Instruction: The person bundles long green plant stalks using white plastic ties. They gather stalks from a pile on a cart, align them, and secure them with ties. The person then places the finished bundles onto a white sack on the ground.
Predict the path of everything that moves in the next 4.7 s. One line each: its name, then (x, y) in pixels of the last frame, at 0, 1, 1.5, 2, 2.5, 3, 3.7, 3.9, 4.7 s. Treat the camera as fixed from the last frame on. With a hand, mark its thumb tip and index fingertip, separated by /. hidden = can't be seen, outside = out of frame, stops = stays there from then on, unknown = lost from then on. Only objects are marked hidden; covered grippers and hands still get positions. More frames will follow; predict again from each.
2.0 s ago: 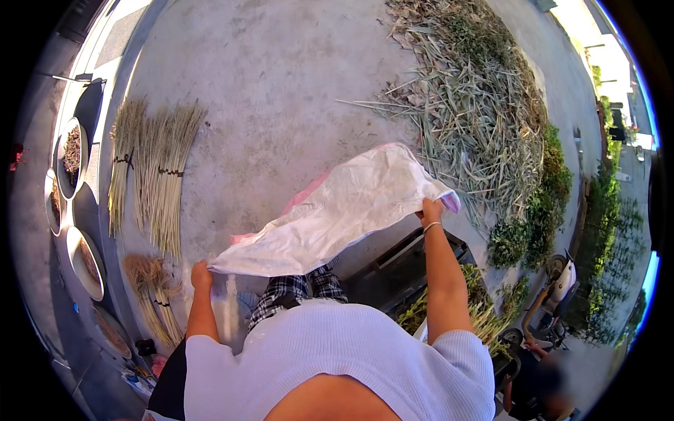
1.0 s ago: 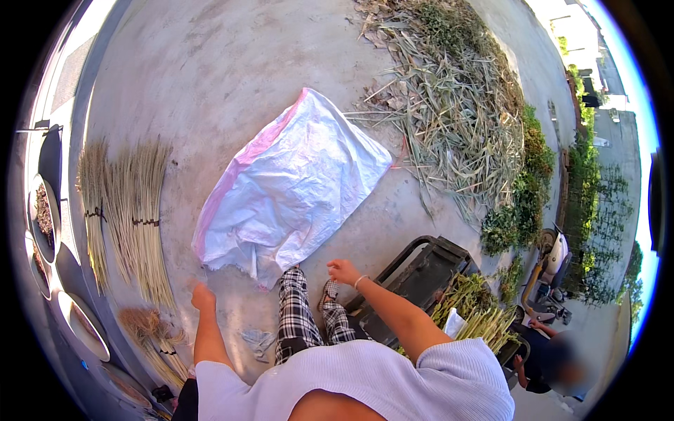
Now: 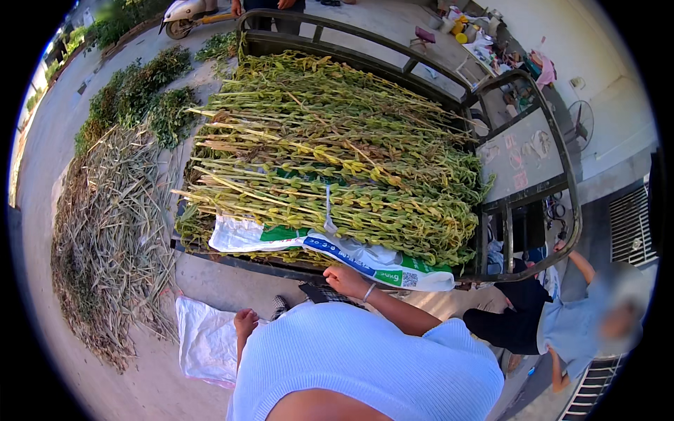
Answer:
left hand: (252, 312)/(252, 310) (297, 259)/(298, 257) (302, 253)/(300, 247) (292, 255)/(288, 247) (287, 254)/(283, 248) (293, 261)/(291, 260) (283, 266)/(281, 267) (284, 267)/(281, 268) (292, 260)/(288, 260)
right hand: (329, 280)/(327, 276) (352, 303)/(354, 302) (352, 298)/(355, 298) (349, 290)/(353, 285) (349, 283)/(355, 271) (346, 297)/(349, 294) (338, 300)/(341, 295) (337, 302)/(340, 297) (344, 293)/(348, 290)

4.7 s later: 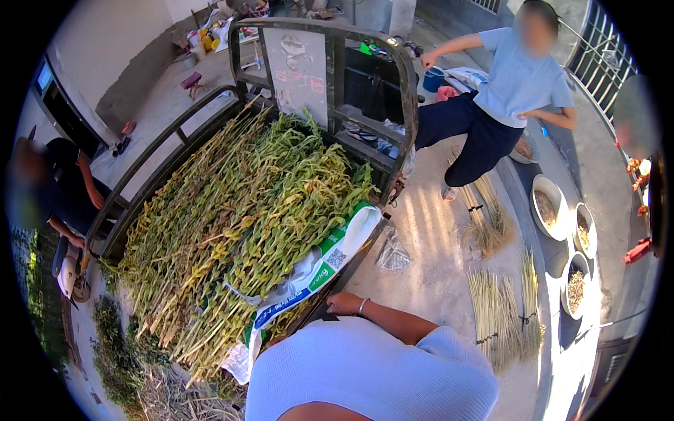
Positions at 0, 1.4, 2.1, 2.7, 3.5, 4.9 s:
green and white printed sack: (299, 286) (267, 291) (264, 303) (253, 313) (243, 311) (242, 292)
tied bundle of green stalks: (265, 258) (265, 258) (265, 258) (265, 258) (221, 254) (237, 246)
left hand: (287, 333)/(287, 335) (226, 333)/(236, 332) (228, 335)/(229, 333) (252, 352)/(244, 350) (251, 347)/(245, 341) (204, 284)/(194, 263)
right hand: (330, 313)/(331, 306) (282, 274)/(280, 277) (289, 277)/(286, 282) (282, 267)/(272, 254) (216, 263)/(192, 245) (205, 242)/(207, 230)

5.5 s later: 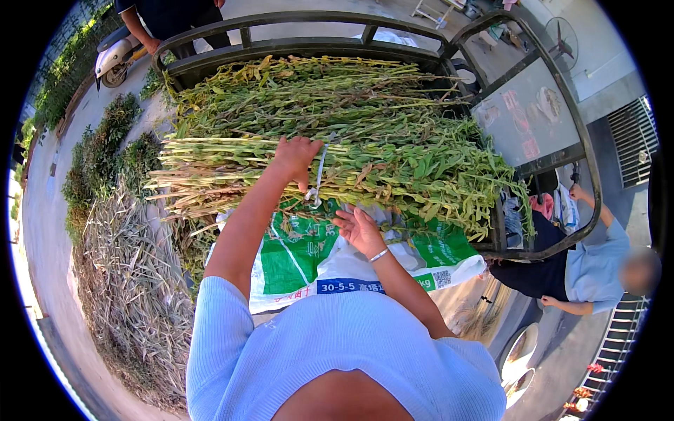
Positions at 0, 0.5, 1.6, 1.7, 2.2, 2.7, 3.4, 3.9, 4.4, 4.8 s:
short loose stalk piece: hidden hidden hidden hidden (385, 180) (463, 147) (370, 162) (377, 162) hidden hidden
right hand: (358, 208)/(347, 208) (322, 217)/(322, 216) (346, 183)/(345, 179) (349, 187)/(351, 183) (386, 179)/(390, 178) (428, 168)/(426, 173) (390, 176)/(394, 175) (404, 173)/(415, 169) (484, 169)/(478, 174) (347, 202)/(367, 193)

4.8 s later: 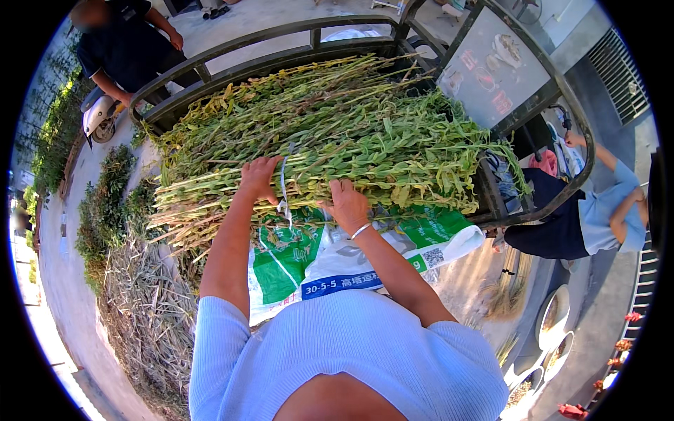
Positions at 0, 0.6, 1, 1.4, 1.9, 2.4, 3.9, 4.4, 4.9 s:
tied bundle of green stalks: (314, 181) (316, 180) (315, 181) (316, 183) (313, 182) (312, 181) (330, 183) stops
right hand: (320, 203)/(337, 190) (366, 196)/(374, 202) (387, 189)/(390, 191) (362, 212)/(366, 214) (358, 192)/(362, 202) (349, 187)/(353, 197) (459, 185)/(459, 185) (429, 178)/(439, 178) (492, 171)/(492, 175)

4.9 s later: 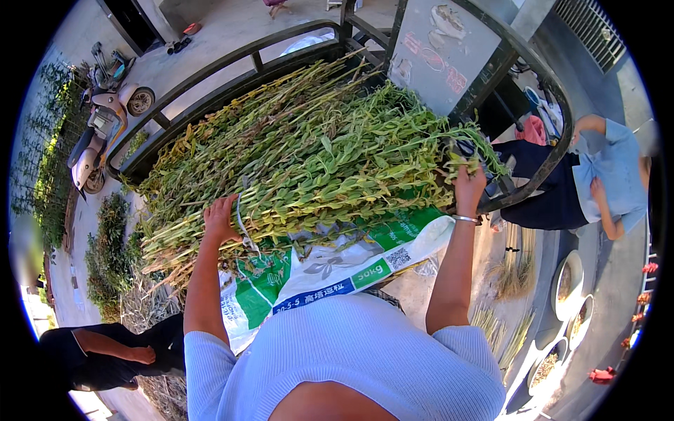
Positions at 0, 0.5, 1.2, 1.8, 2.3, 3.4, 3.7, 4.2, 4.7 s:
right hand: (459, 162)/(461, 166) (373, 172)/(381, 167) (369, 179)/(371, 167) (400, 175)/(401, 166) (420, 164)/(425, 160) (405, 176)/(409, 167) (373, 172)/(385, 165) (365, 189)/(367, 183) (373, 197)/(378, 187)

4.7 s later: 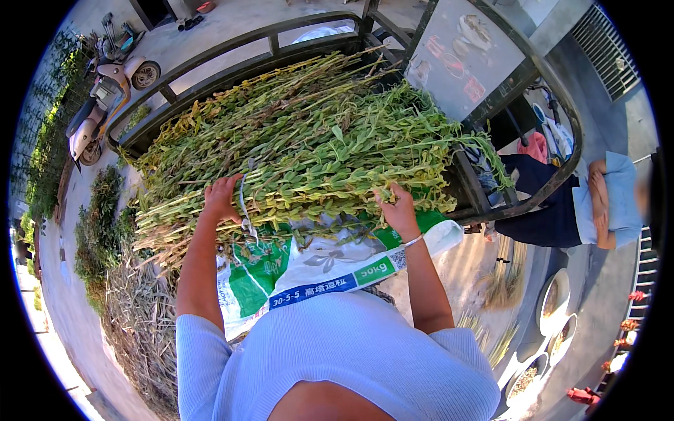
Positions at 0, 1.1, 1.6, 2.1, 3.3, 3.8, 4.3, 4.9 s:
right hand: (378, 193)/(385, 183) (404, 192)/(404, 189) (405, 189)/(407, 186) (376, 192)/(385, 190) (465, 174)/(466, 174) (413, 160)/(428, 160) (449, 158)/(450, 161) (413, 140)/(415, 136)

